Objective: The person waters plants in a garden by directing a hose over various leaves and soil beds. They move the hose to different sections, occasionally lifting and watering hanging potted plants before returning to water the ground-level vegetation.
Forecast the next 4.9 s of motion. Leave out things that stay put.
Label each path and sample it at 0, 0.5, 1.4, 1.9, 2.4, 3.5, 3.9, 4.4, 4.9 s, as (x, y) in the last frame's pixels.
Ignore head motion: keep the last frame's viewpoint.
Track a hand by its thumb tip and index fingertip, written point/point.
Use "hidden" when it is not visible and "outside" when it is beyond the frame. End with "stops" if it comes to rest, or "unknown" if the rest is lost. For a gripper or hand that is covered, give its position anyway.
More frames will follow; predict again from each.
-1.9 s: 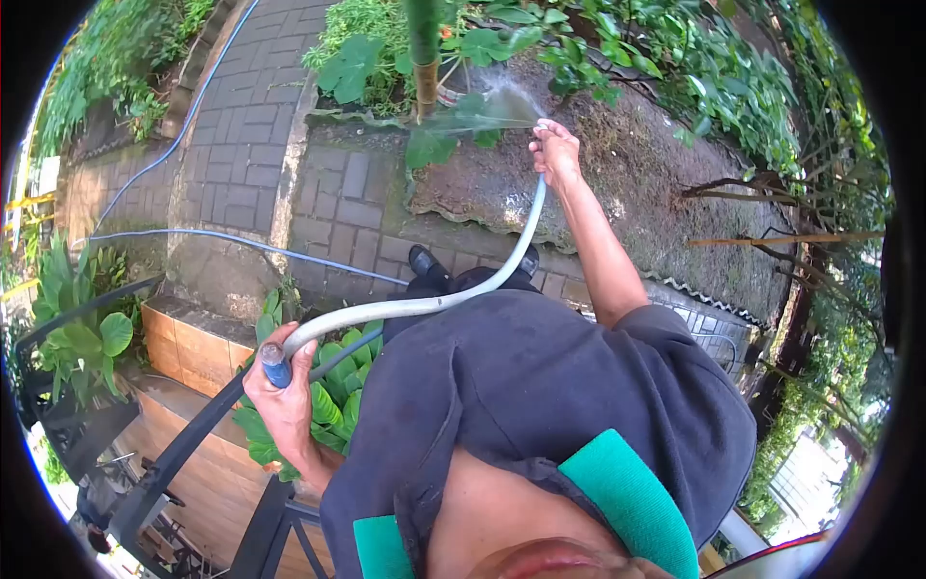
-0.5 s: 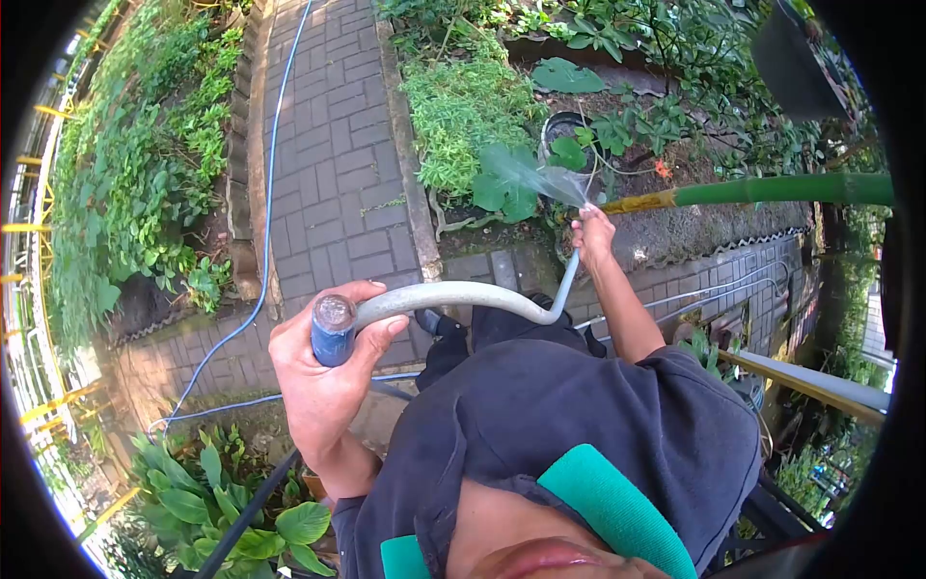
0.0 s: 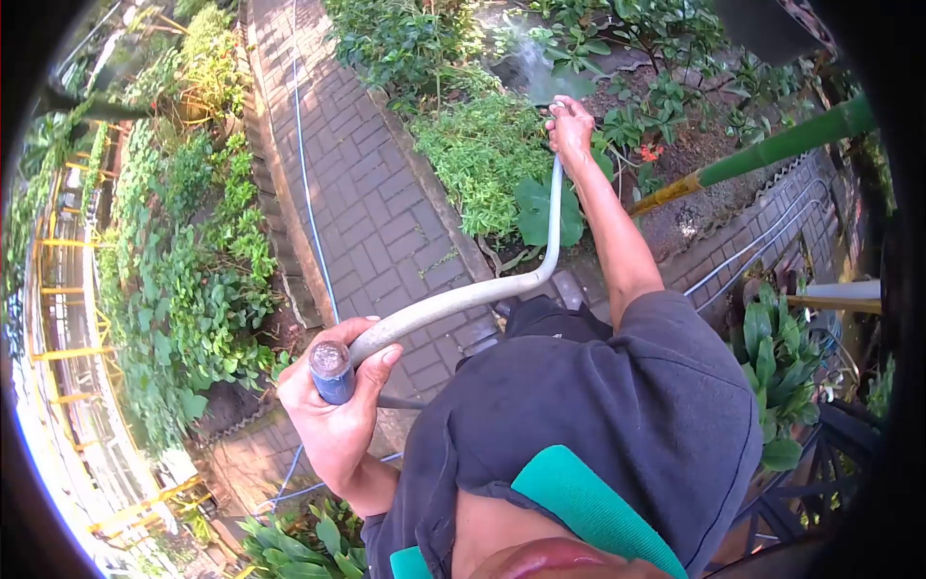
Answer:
grey-blue garden hose: (485, 291) (525, 255) (521, 291) (542, 307) stops
blue-handled tool: (333, 373) (445, 229) (467, 259) (477, 273) (469, 278) (471, 279) (477, 281) (491, 280) (489, 282)
left hand: (393, 347)/(370, 326) (492, 245)/(482, 224) (499, 279)/(497, 259) (499, 285)/(500, 261) (485, 291)/(488, 266) (487, 291)/(491, 266) (496, 294)/(499, 271) (511, 293)/(515, 271) (511, 296)/(513, 275)
right hand: (552, 107)/(554, 97) (556, 109)/(554, 103) (583, 148)/(584, 143) (594, 153)/(595, 150) (601, 149)/(602, 147) (620, 157)/(621, 155) (590, 155)/(591, 153) (593, 142)/(593, 139) (558, 138)/(558, 134)

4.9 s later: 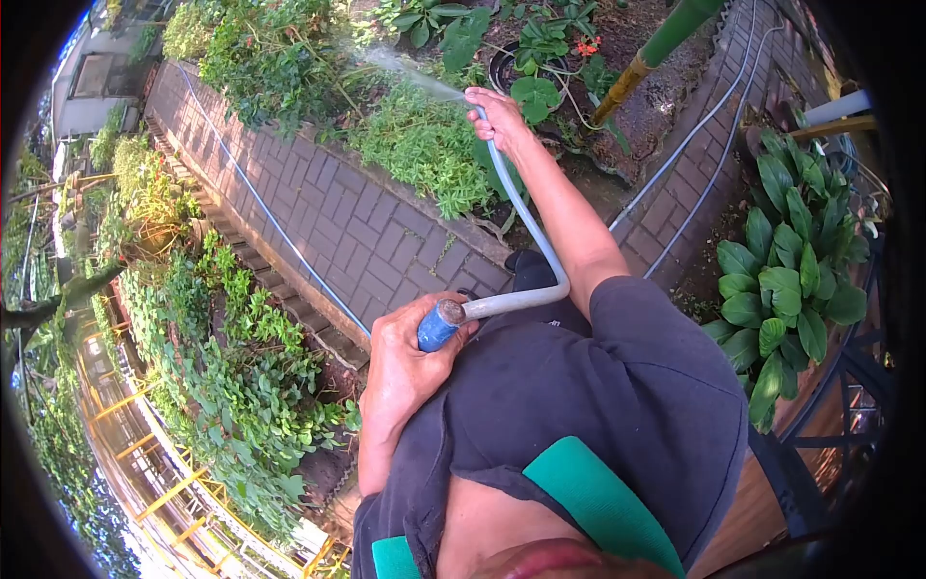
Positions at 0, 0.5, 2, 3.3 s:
grey-blue garden hose: (535, 297) (533, 298) (473, 318) (362, 385)
blue-handled tool: (440, 326) (440, 331) (371, 371) (287, 413)
left hand: (470, 328)/(463, 304) (471, 332)/(461, 309) (391, 375)/(380, 355) (297, 420)/(290, 406)

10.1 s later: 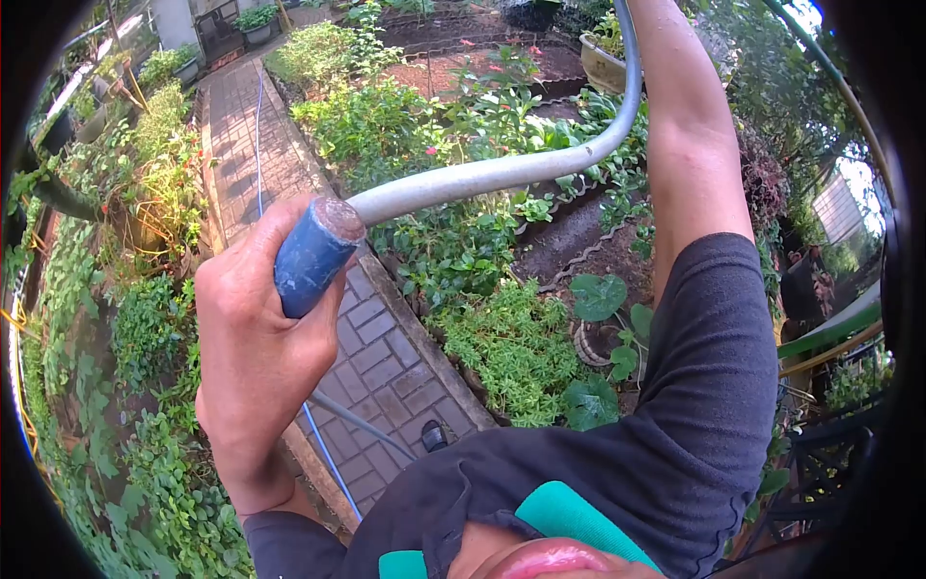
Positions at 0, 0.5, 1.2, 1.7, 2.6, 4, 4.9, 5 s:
grey-blue garden hose: hidden (509, 122) (536, 93) (603, 316) (613, 481) (498, 550) (513, 523) (523, 517)
blue-handled tool: hidden (272, 203) (296, 157) (512, 354) (618, 446) (431, 543) (462, 536) (477, 529)

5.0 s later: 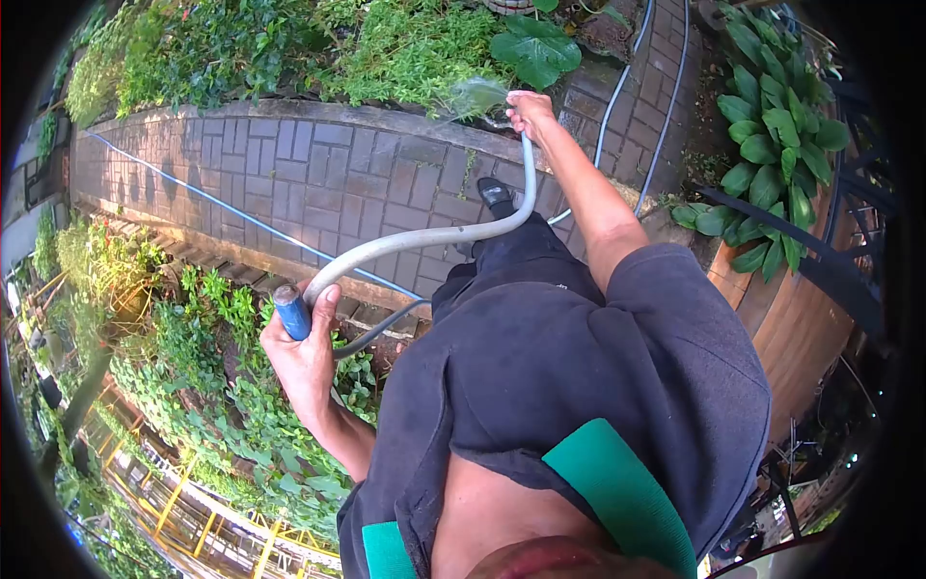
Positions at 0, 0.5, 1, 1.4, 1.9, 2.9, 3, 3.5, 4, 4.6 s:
grey-blue garden hose: (449, 234) (387, 218) (296, 182) (287, 219) (307, 249) (390, 231) (394, 229) (423, 232) (433, 236) (432, 233)
blue-handled tool: (292, 314) (225, 276) (174, 228) (174, 250) (184, 286) (251, 262) (255, 258) (286, 245) (299, 243) (306, 238)
left hand: (331, 289)/(318, 287) (255, 258)/(250, 254) (191, 226)/(193, 231) (192, 248)/(194, 248) (206, 281)/(207, 277) (291, 256)/(282, 250) (296, 253)/(287, 248) (327, 246)/(313, 249) (341, 246)/(323, 252) (345, 242)/(324, 247)
right hand: (511, 99)/(509, 96) (461, 83)/(460, 80) (338, 107)/(340, 100) (313, 118)/(315, 111) (306, 126)/(306, 124) (400, 88)/(399, 83) (413, 88)/(410, 82) (463, 95)/(465, 92) (477, 98)/(478, 94) (491, 106)/(489, 105)

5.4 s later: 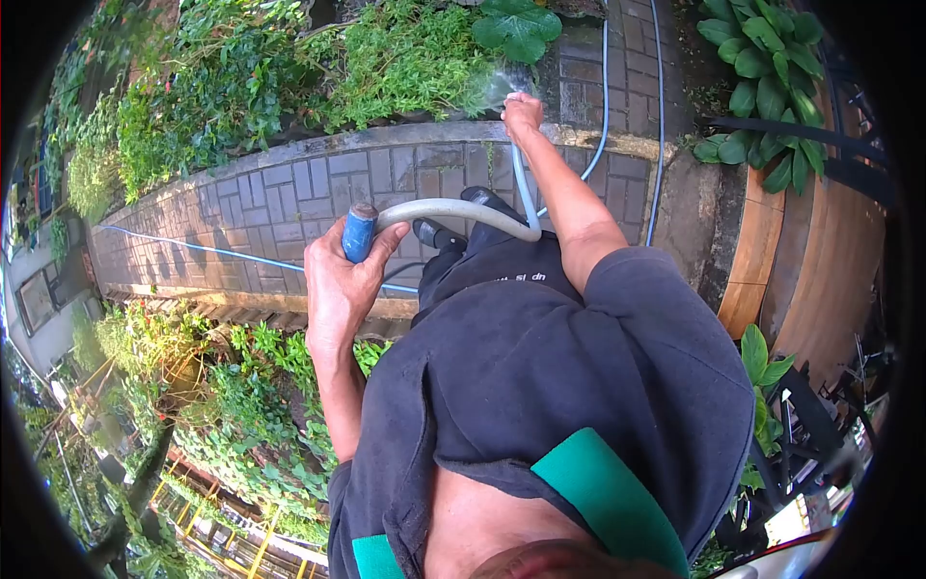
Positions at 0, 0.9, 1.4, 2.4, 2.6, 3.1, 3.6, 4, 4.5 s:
grey-blue garden hose: (485, 214) (486, 220) (482, 221) (475, 217) (479, 224) (461, 228) (439, 243) stops
blue-handled tool: (359, 233) (361, 240) (361, 241) (347, 271) (357, 277) (328, 292) (305, 298) (314, 291) (311, 306)
left hand: (400, 227)/(377, 238) (401, 233)/(379, 244) (403, 234)/(376, 247) (388, 260)/(365, 257) (397, 271)/(372, 267) (357, 284)/(341, 282) (328, 292)/(315, 293) (333, 289)/(319, 287) (327, 306)/(316, 300)
right hand: (508, 99)/(507, 98) (518, 117)/(521, 114) (433, 116)/(430, 111) (451, 92)/(450, 88) (435, 90)/(432, 85) (479, 72)/(480, 65) (482, 114)/(482, 109) (468, 113)/(468, 107) (400, 109)/(398, 104)

